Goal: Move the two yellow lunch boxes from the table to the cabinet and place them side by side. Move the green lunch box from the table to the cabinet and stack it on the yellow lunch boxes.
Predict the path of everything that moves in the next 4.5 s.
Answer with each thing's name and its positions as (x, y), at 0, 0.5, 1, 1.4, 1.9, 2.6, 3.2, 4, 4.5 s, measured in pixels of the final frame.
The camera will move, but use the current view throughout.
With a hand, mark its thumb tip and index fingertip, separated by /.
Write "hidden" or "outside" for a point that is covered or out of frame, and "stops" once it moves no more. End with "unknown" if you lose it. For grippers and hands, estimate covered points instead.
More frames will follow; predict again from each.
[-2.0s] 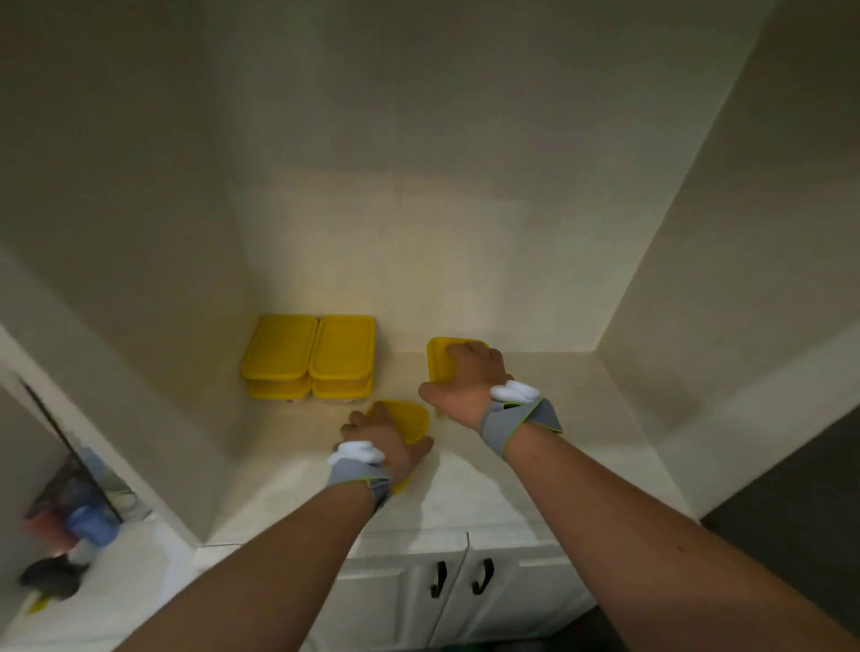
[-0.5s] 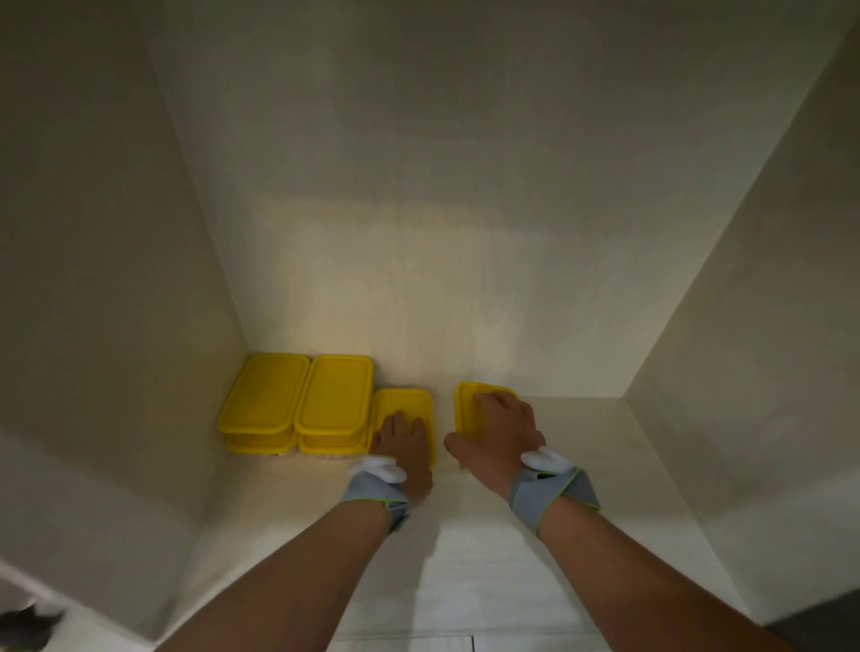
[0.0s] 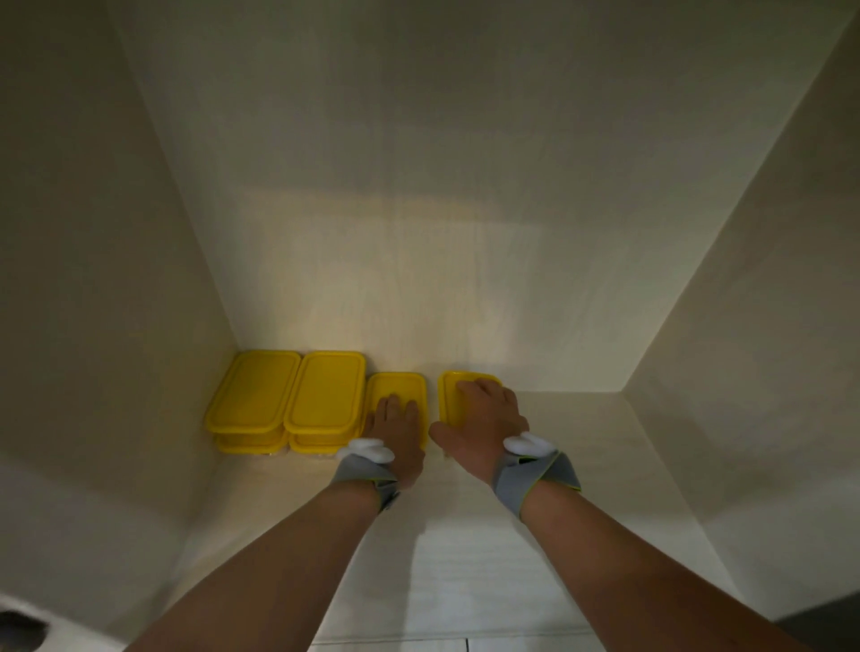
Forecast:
yellow lunch box: (396, 409) (386, 436) stops
yellow lunch box: (470, 406) (407, 393) (396, 391) (395, 390) stops
left hand: (421, 447)/(409, 397) (380, 473)/(363, 464) (348, 482)/(332, 482) (341, 488)/(325, 490) (340, 453)/(328, 445) (388, 618)/(367, 591) unknown
right hand: (429, 417)/(452, 392) (368, 414)/(391, 382) (378, 392)/(385, 373) (375, 390)/(383, 367) (386, 414)/(401, 379) outside/(540, 613) unknown

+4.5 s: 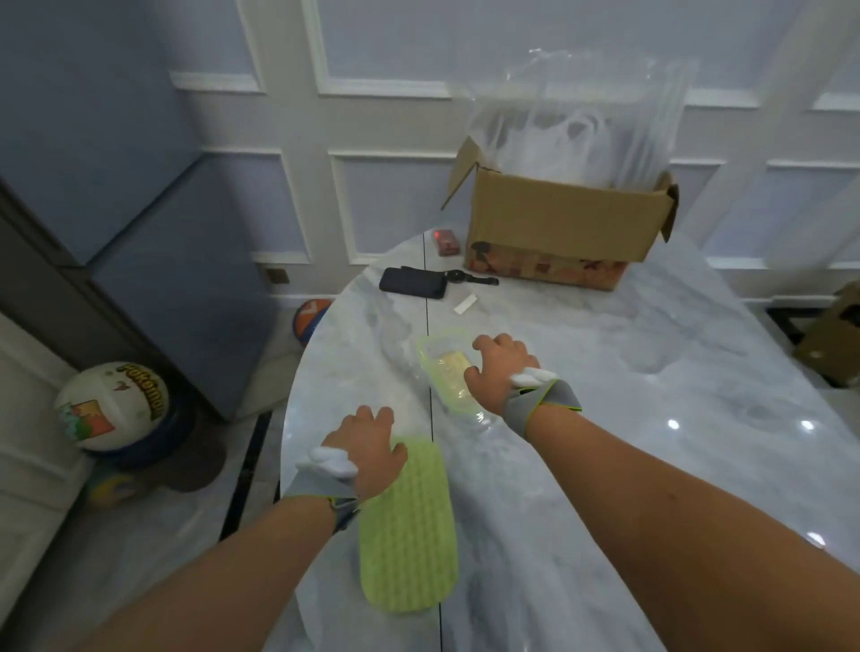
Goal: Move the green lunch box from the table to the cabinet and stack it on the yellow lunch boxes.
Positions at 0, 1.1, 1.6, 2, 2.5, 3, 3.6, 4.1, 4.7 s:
green textured lunch box: (407, 524) (410, 538) (416, 516) (285, 492) outside outside outside outside outside
clear lunch box with green rim: (457, 375) (454, 374) (443, 365) (293, 307) outside outside outside outside outside
left hand: (405, 438)/(390, 418) (437, 490)/(400, 453) (436, 464)/(402, 427) (306, 422)/(283, 413) outside outside outside outside outside
right hand: (474, 367)/(479, 349) (440, 415)/(473, 363) (428, 402)/(462, 354) (279, 357)/(321, 288) outside outside outside outside outside

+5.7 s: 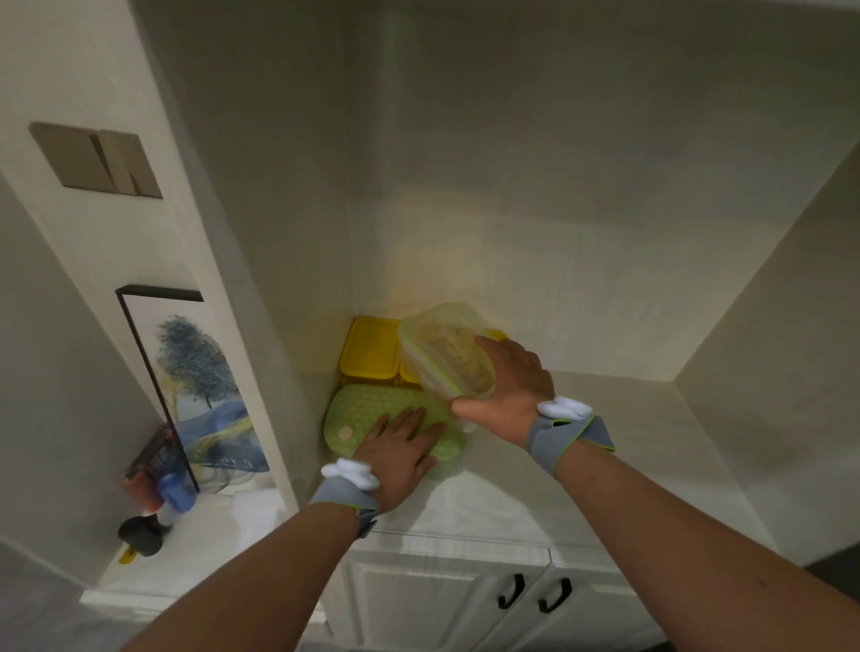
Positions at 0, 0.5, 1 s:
clear lunch box with green rim: (450, 352) (399, 367) (386, 396)
left hand: (433, 454)/(440, 420) (435, 479)/(426, 466) (420, 493)/(402, 498)
right hand: (451, 405)/(477, 337) (412, 412)/(418, 337) (412, 436)/(396, 364)

